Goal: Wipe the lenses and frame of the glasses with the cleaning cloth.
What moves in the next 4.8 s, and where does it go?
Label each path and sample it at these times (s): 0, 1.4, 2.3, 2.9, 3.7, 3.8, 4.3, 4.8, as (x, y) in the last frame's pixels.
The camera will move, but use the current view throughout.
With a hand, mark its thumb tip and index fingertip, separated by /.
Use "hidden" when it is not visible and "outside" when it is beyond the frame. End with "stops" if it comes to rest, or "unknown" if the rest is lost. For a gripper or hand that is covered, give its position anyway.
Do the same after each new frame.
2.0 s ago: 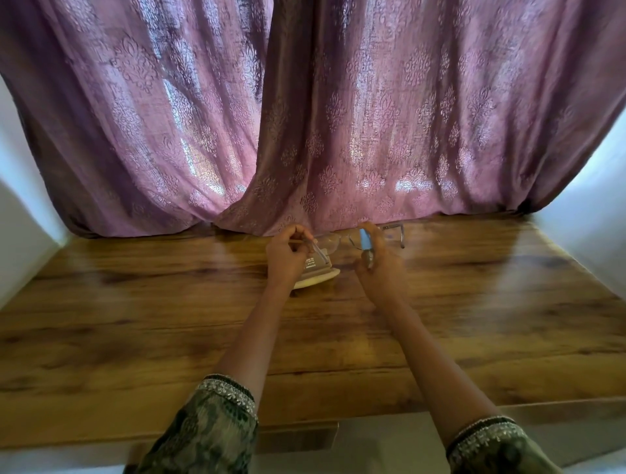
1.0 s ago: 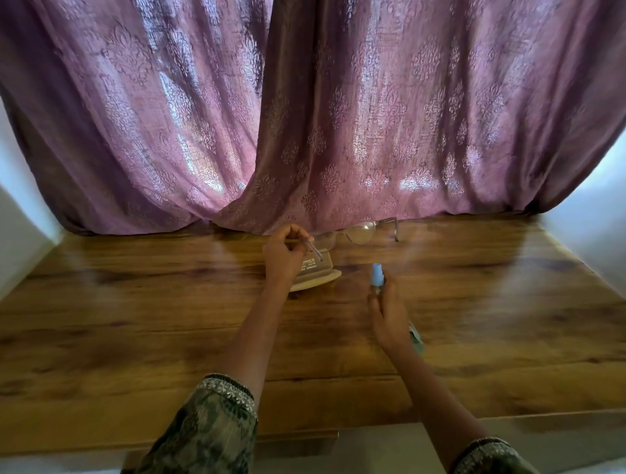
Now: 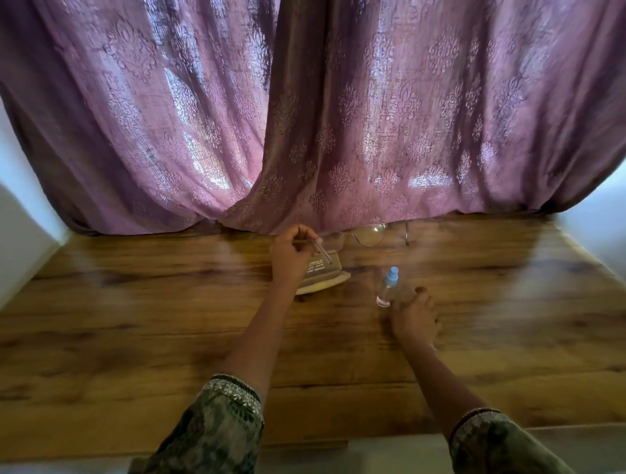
thin-framed eyeglasses: (349, 235) (368, 253) (367, 242) (363, 242) (364, 245) stops
grey-green cleaning cloth: hidden (347, 277) (347, 269) (340, 265) (341, 268) (344, 272) (348, 264) (348, 262)
left hand: (315, 243)/(315, 240) (327, 259)/(326, 258) (323, 253)/(326, 249) (323, 250)/(325, 248) (322, 252)/(326, 249) (322, 253)/(326, 249) (323, 253)/(327, 251) (329, 250)/(328, 250)
right hand: (397, 301)/(421, 294) (352, 279)/(344, 259) (357, 269)/(346, 254) (347, 273)/(336, 259) (345, 275)/(335, 257) (352, 281)/(341, 261) (358, 272)/(348, 250) (354, 269)/(345, 249)

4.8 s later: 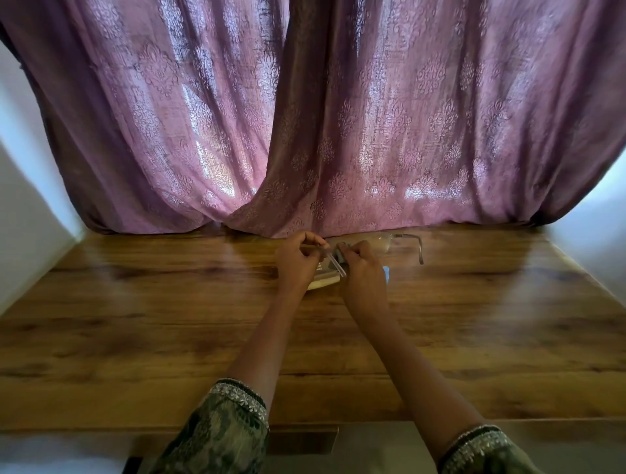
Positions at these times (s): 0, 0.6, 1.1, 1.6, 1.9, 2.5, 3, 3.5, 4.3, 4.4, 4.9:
thin-framed eyeglasses: (358, 242) (357, 244) (356, 244) (364, 224) (372, 211) (398, 183) (401, 184) (422, 184) (440, 172) (442, 178) (457, 199)
grey-green cleaning cloth: (339, 254) (343, 261) (368, 253) (376, 233) (388, 218) (411, 198) (418, 195) (436, 195) (454, 224) (457, 218) (460, 201)
left hand: (324, 247)/(323, 245) (322, 249)/(323, 247) (322, 248)/(325, 246) (327, 229)/(332, 224) (337, 214)/(339, 211) (367, 184)/(365, 179) (369, 185)/(368, 181) (389, 186)/(389, 180) (426, 190)/(424, 191) (430, 192)/(429, 192) (448, 198)/(448, 196)
right hand: (346, 264)/(338, 246) (353, 270)/(344, 249) (376, 260)/(372, 243) (385, 244)/(381, 223) (396, 225)/(392, 206) (418, 206)/(416, 184) (424, 202)/(425, 182) (436, 201)/(438, 184) (456, 226)/(458, 207) (459, 218)/(461, 199) (457, 203)/(459, 188)

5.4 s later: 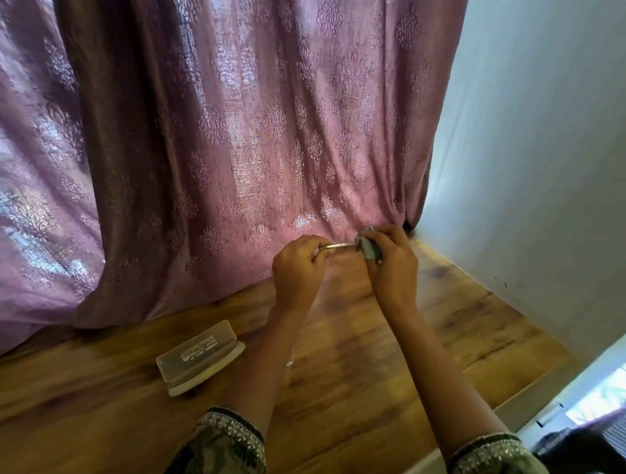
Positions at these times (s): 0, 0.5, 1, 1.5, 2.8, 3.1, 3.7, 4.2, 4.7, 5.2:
thin-framed eyeglasses: (338, 247) (346, 252) (346, 255) (341, 254) (327, 253) (320, 255) (311, 270) (327, 263) stops
grey-green cleaning cloth: (370, 247) (394, 255) (393, 259) (365, 258) (402, 287) (392, 289) (388, 275) (376, 265) (367, 265) (377, 241)
left hand: (331, 248)/(331, 244) (332, 255)/(334, 250) (331, 257)/(334, 252) (334, 255)/(336, 251) (324, 238)/(321, 234) (318, 235)/(316, 229) (296, 235)/(301, 244) (327, 238)/(329, 231) (327, 265)/(331, 256) (319, 258)/(321, 253)
right hand: (357, 243)/(358, 234) (390, 256)/(390, 241) (389, 260)/(390, 245) (359, 254)/(359, 241) (406, 286)/(401, 279) (392, 266)/(384, 274) (386, 249)/(377, 258) (383, 245)/(375, 248) (374, 249)/(367, 249) (378, 247)/(373, 227)

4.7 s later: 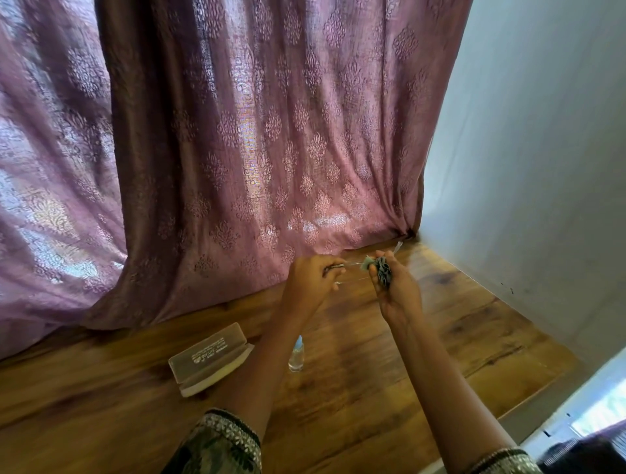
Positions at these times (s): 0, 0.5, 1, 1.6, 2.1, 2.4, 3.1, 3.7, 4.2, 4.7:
thin-framed eyeglasses: (340, 271) (339, 267) (331, 263) (335, 266) (325, 263) (314, 259) (295, 263) (254, 284) (252, 285) (256, 290)
grey-green cleaning cloth: (379, 269) (388, 244) (358, 260) (372, 268) (353, 268) (328, 267) (319, 267) (323, 306) (332, 364) (332, 390)
left hand: (340, 268)/(343, 259) (331, 261)/(333, 256) (326, 258)/(329, 256) (327, 262)/(330, 259) (320, 258)/(321, 254) (317, 256)/(321, 254) (289, 261)/(293, 257) (225, 269)/(229, 262) (211, 279)/(218, 270) (214, 283)/(221, 276)
right hand: (385, 253)/(379, 252) (389, 250)/(385, 231) (365, 263)/(364, 258) (377, 266)/(371, 255) (361, 262)/(352, 251) (340, 260)/(333, 250) (344, 262)/(334, 249) (351, 294)/(353, 284) (348, 352)/(350, 350) (341, 343)/(346, 339)

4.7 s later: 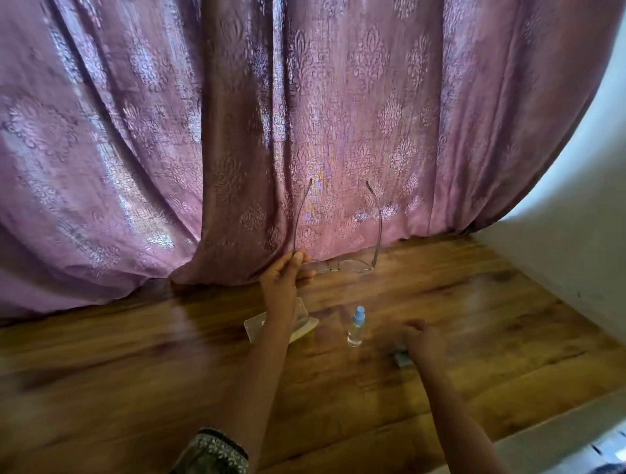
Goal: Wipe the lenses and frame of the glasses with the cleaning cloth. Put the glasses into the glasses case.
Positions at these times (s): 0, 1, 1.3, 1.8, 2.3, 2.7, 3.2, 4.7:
thin-framed eyeglasses: (335, 265) (353, 270) (351, 272) (350, 270) (351, 263) (354, 248) (355, 238) (342, 265)
left hand: (299, 255)/(304, 250) (314, 256)/(311, 241) (310, 256)/(307, 242) (312, 252)/(310, 235) (314, 262)/(320, 246) (315, 245)/(320, 237) (314, 230)/(318, 237) (262, 329)/(241, 345)
right hand: (402, 323)/(406, 321) (400, 263)/(400, 252) (395, 263)/(394, 253) (391, 270)/(387, 261) (391, 265)/(387, 260) (394, 248)/(391, 243) (396, 232)/(393, 227) (378, 263)/(377, 260)

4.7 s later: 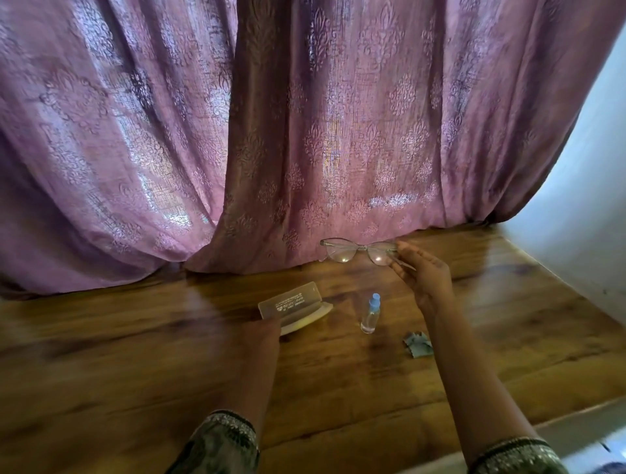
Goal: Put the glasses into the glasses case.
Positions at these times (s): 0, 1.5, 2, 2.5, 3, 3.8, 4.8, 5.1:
thin-framed eyeglasses: (361, 251) (315, 358) (310, 367) (307, 369) (308, 367) (308, 365) (315, 353) (315, 353)
translucent hinged glasses case: (295, 309) (306, 357) (307, 358) (304, 358) (307, 356) (306, 354) (312, 346) (312, 346)
left hand: (276, 312)/(255, 326) (272, 378)/(269, 360) (273, 380)/(276, 362) (278, 382)/(273, 364) (277, 379)/(273, 361) (271, 373)/(264, 361) (252, 347)/(254, 345) (302, 319)/(306, 318)
right hand: (398, 250)/(397, 247) (352, 342)/(348, 342) (346, 354)/(342, 351) (345, 350)/(343, 349) (343, 351)/(341, 350) (347, 347)/(348, 343) (353, 337)/(351, 341) (395, 330)/(392, 333)

